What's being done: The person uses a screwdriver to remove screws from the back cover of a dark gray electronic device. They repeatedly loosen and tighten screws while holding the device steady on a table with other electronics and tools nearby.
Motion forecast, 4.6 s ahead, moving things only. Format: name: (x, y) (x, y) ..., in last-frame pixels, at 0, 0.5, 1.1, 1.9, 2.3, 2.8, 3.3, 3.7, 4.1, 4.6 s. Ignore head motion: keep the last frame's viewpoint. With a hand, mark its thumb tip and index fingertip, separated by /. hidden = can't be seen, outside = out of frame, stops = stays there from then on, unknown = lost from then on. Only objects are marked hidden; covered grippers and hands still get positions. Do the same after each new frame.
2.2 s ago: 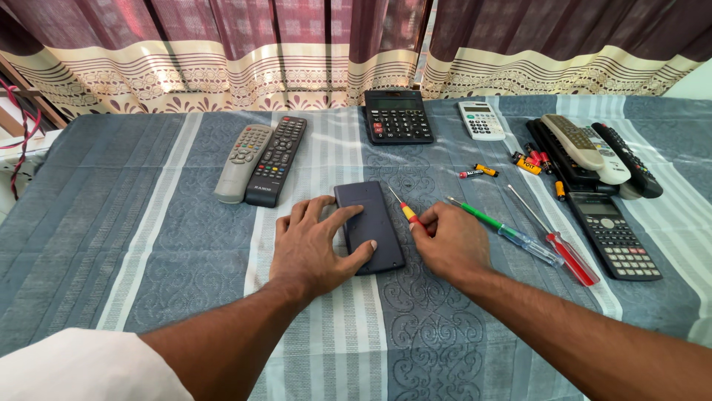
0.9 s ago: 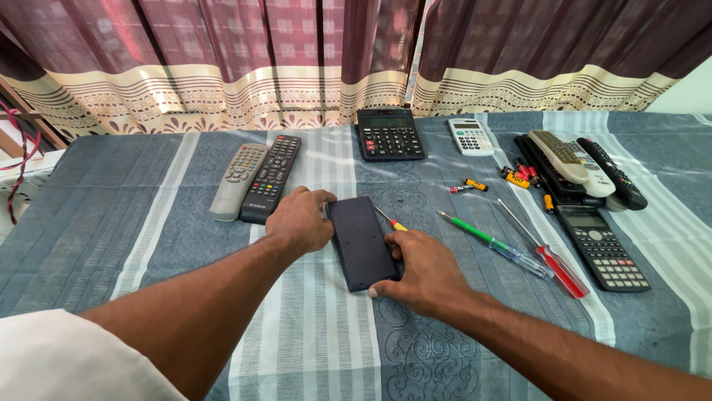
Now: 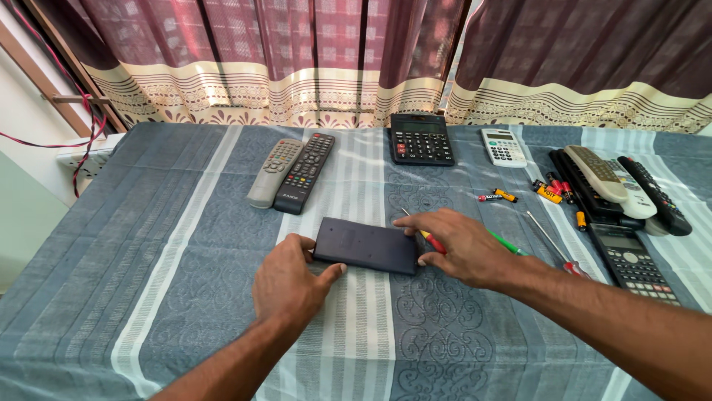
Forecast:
dark gray calculator: (366, 246) (378, 248) (375, 240) (377, 236) (368, 240) (363, 242) stops
left hand: (342, 271)/(308, 254) (369, 273)/(346, 214) (368, 271)/(347, 217) stops
right hand: (421, 266)/(397, 222) (415, 277)/(415, 237) (436, 209)/(438, 202) (427, 198)/(427, 194) (391, 236)/(391, 233) (384, 242)/(385, 243) (380, 243)/(382, 243) (381, 247)/(383, 242) (380, 242)/(382, 246) (387, 244)/(384, 242)

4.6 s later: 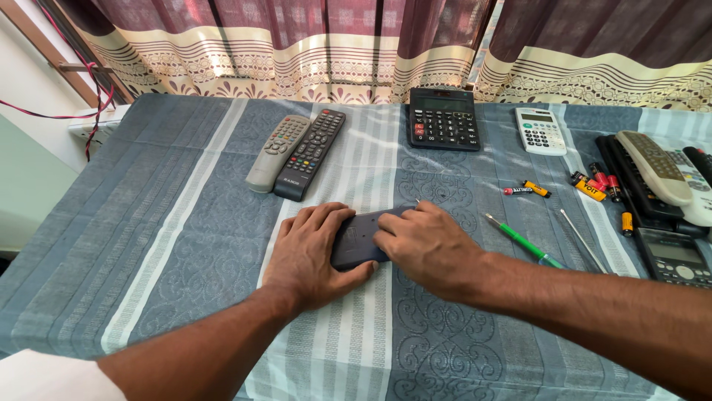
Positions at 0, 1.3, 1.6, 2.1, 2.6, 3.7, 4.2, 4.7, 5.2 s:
dark gray calculator: (363, 237) (367, 239) (367, 237) (368, 237) (368, 237) (368, 236) (381, 237) stops
small red and yellow screwdriver: hidden hidden hidden hidden hidden hidden (441, 228) (421, 207) (410, 222)
right hand: (392, 247)/(390, 243) (390, 250)/(390, 241) (393, 253)/(392, 244) (393, 255)/(392, 248) (393, 256)/(392, 248) (394, 253)/(390, 244) (443, 231)/(451, 226) (420, 211)/(417, 206) (417, 224)/(406, 220)

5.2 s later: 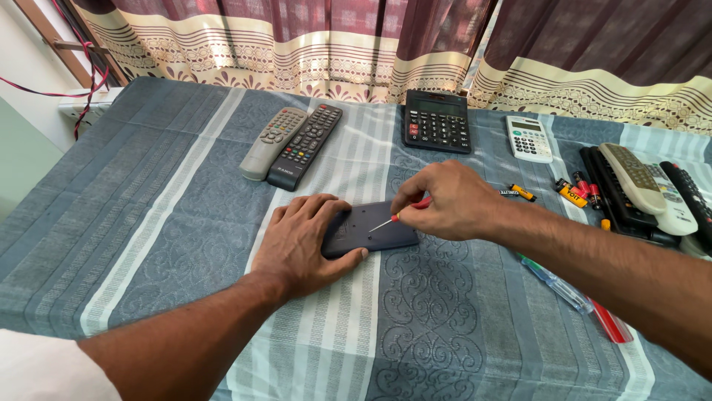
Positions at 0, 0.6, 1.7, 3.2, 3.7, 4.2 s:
left hand: (362, 260)/(343, 208) (362, 259)/(344, 208) (361, 251)/(345, 209) (370, 245)/(347, 208) (367, 243)/(347, 206) (364, 248)/(348, 206)

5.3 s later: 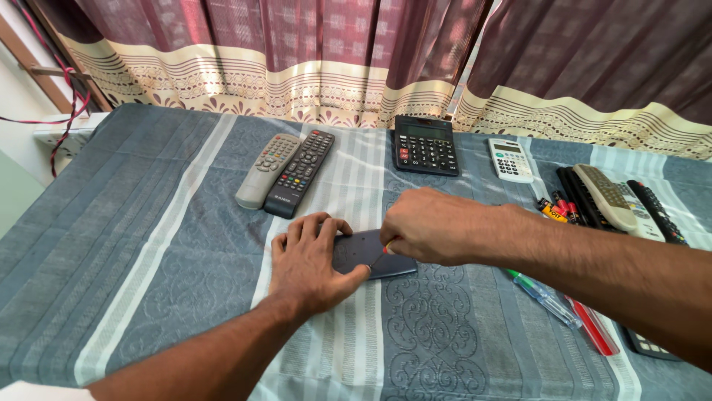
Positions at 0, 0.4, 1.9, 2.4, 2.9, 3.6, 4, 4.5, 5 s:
dark gray calculator: (369, 254) (360, 252) stops
left hand: (360, 275)/(344, 233) (355, 275)/(337, 231) (333, 294)/(324, 227) (334, 295)/(324, 229) (333, 293)/(321, 230) (332, 278)/(324, 227) stops
right hand: (391, 252)/(392, 249) (384, 263)/(376, 229) (371, 251)/(398, 243) (391, 247)/(388, 240) (373, 249)/(404, 246) (372, 254)/(401, 248) (395, 258)/(392, 232) (378, 246)/(408, 246) (396, 258)/(393, 238)

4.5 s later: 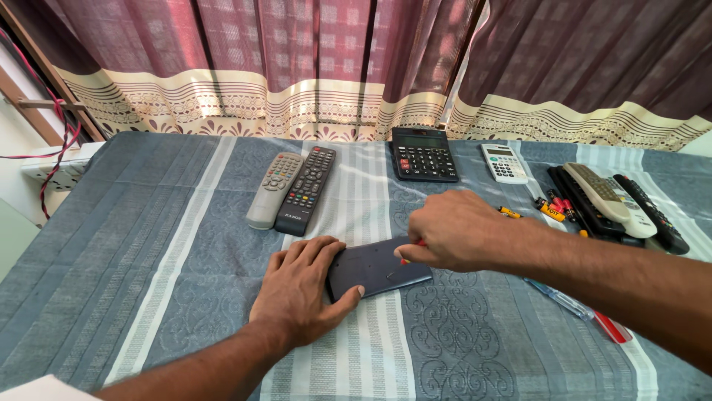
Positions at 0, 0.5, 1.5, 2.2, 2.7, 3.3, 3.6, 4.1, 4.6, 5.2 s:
right hand: (399, 258)/(427, 255) (419, 269)/(413, 249) (398, 266)/(416, 248) (400, 256)/(413, 241) (416, 248)/(430, 237) (402, 245)/(424, 243) (404, 238)/(424, 237) (399, 250)/(416, 239) (409, 244)/(429, 244) (403, 263)/(414, 251)

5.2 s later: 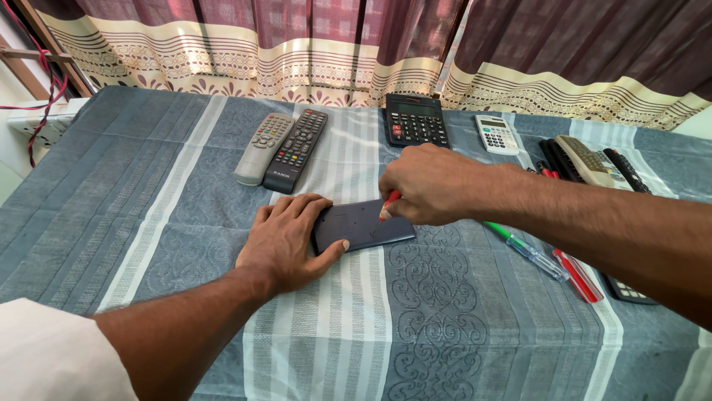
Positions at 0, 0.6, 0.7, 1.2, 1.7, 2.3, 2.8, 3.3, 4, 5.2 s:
dark gray calculator: (362, 225) (359, 223) (358, 223) (362, 221) (362, 222) (372, 215) (375, 232) (385, 239) stops
small red and yellow screwdriver: (387, 207) (391, 206) (397, 198) (407, 184) (398, 186) (415, 205) (405, 237) (414, 241) (412, 224) (410, 231)
left hand: (343, 249)/(325, 203) (345, 260)/(323, 198) (345, 261)/(321, 203) (346, 260)/(329, 196) (343, 260)/(317, 190) (337, 227)/(328, 185) (348, 212)/(331, 181) (352, 232)/(349, 196) (359, 222)/(352, 193) (359, 207)/(347, 191)
right hand: (385, 218)/(397, 208) (388, 216)/(403, 206) (396, 208)/(413, 201) (412, 184)/(408, 197) (406, 184)/(399, 203) (424, 208)/(416, 216) (409, 249)/(407, 256) (414, 258)/(420, 263) (407, 232)/(418, 236) (408, 223)/(421, 227)

